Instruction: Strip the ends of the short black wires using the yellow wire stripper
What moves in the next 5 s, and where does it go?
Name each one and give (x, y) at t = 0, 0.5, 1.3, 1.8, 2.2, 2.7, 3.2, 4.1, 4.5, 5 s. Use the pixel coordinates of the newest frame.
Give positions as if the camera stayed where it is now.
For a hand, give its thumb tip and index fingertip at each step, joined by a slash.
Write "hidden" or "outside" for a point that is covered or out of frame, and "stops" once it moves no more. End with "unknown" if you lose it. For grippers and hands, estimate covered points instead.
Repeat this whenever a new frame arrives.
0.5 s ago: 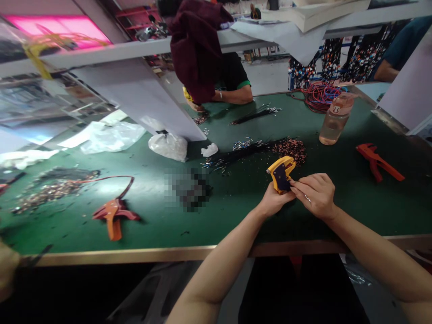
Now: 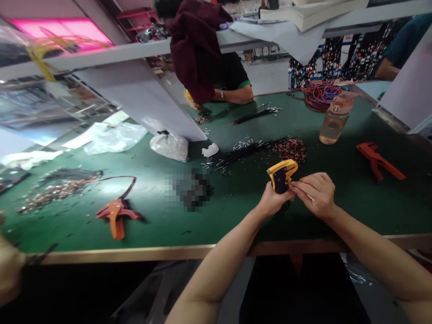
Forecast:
yellow wire stripper: (281, 176) (286, 176) (282, 175) (282, 175) (281, 174) (282, 176) (287, 180) (289, 182) (286, 177) (274, 170)
short black wire: (302, 191) (306, 189) (304, 187) (303, 188) (305, 189) (322, 169) (318, 168) (320, 167) (320, 167) (318, 173)
left hand: (296, 192)/(290, 197) (303, 194)/(297, 195) (303, 194)/(296, 189) (302, 193)/(294, 189) (297, 186)/(287, 197) (301, 200)/(296, 196) (304, 203)/(299, 201) (308, 200)/(295, 204) (305, 192)/(291, 203) (297, 188)/(291, 183)
right hand: (294, 186)/(289, 186) (298, 183)/(295, 186) (299, 182)/(294, 183) (295, 183)/(292, 185) (296, 184)/(294, 185) (316, 167)/(310, 180) (311, 167)/(307, 179) (312, 165)/(309, 178) (314, 164)/(312, 178) (310, 170)/(308, 176)

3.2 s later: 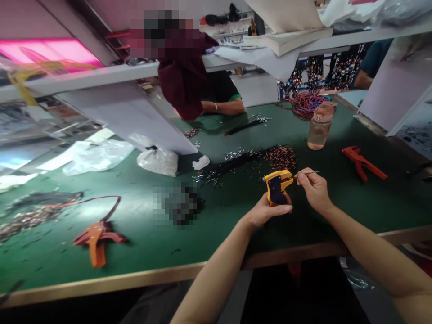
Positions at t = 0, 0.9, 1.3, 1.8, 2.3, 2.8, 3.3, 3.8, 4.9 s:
yellow wire stripper: (277, 187) (280, 189) (276, 184) (264, 178) (276, 184) (273, 183) (266, 178) (261, 176) (274, 177)
short black wire: (306, 174) (307, 173) (307, 172) (306, 178) (296, 190) (291, 195) (300, 187) (283, 208) (310, 168)
left hand: (294, 209)/(290, 207) (299, 205)/(287, 211) (295, 197)/(282, 210) (287, 194)/(281, 190) (297, 202)/(290, 200) (288, 198)/(283, 199) (288, 193)/(281, 196) (279, 194)/(280, 180) (286, 200)/(285, 185)
right hand: (299, 173)/(297, 185) (299, 171)/(298, 184) (301, 170)/(301, 183) (298, 176)/(297, 182) (291, 186)/(288, 189) (283, 192)/(282, 195) (291, 184)/(289, 190) (271, 211)/(274, 216) (302, 167)/(300, 168)

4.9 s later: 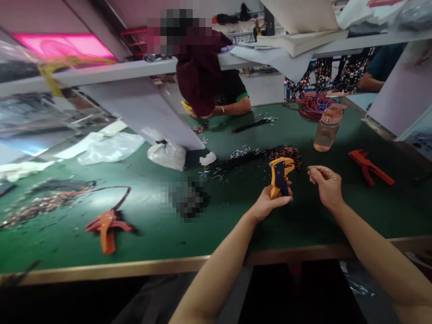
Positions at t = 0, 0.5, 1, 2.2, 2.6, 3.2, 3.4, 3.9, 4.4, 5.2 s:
yellow wire stripper: (280, 176) (273, 172) (278, 175) (285, 182) (285, 182) (272, 172) (278, 174) (285, 178) (284, 178) (276, 175)
short black wire: (317, 169) (302, 179) (301, 182) (313, 170) (313, 171) (316, 173) (313, 179) (302, 187) (300, 188) (316, 173)
left hand: (291, 200)/(290, 185) (284, 198)/(290, 184) (288, 199)/(292, 186) (292, 206)/(293, 192) (296, 201)/(290, 201) (288, 192)/(285, 183) (291, 194)/(287, 184) (297, 198)/(293, 193) (298, 195)/(289, 199) (291, 197)/(288, 190)
right hand: (308, 169)/(306, 169) (298, 175)/(295, 180) (293, 180)/(292, 186) (308, 167)/(307, 174) (308, 167)/(306, 176) (308, 170)/(307, 177) (305, 176)/(304, 182) (296, 183)/(294, 187) (293, 184)/(294, 188) (311, 171)/(307, 177)

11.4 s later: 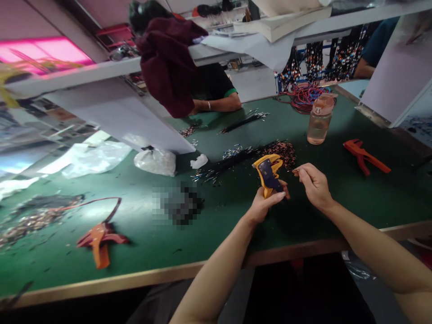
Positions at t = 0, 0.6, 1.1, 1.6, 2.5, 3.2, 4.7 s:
yellow wire stripper: (269, 174) (274, 175) (275, 176) (273, 176) (277, 180) (279, 181) (270, 175)
short black wire: (299, 171) (289, 179) (291, 181) (291, 181) (302, 170) (302, 169) (293, 179)
left hand: (286, 195)/(285, 185) (293, 197)/(287, 192) (292, 198)/(289, 188) (289, 190)/(280, 198) (289, 202)/(289, 192) (289, 204)/(290, 197) (287, 195)/(284, 185)
right hand: (300, 169)/(292, 176) (287, 181)/(281, 178) (288, 178)/(286, 182) (287, 180)/(286, 185) (298, 168)/(297, 175) (297, 167)/(297, 176) (292, 177)/(290, 182)

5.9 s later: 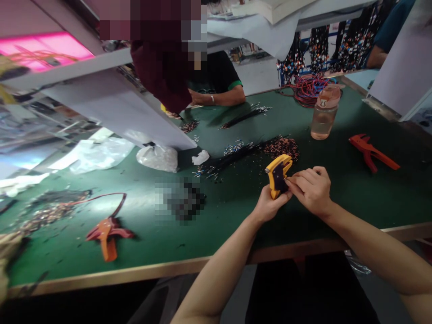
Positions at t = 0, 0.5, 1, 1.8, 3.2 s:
yellow wire stripper: (278, 174) (266, 169) (237, 164) (223, 171) (236, 167)
short black wire: (292, 181) (292, 181) (292, 178) (245, 142) hidden
left hand: (295, 194)/(289, 194) (285, 185)/(282, 188) (258, 168)/(256, 164) (242, 175)/(240, 170) (250, 183)/(255, 172)
right hand: (288, 179)/(288, 183) (290, 177)/(288, 183) (290, 176)/(289, 180) (247, 141)/(246, 141) (274, 180)/(280, 183)

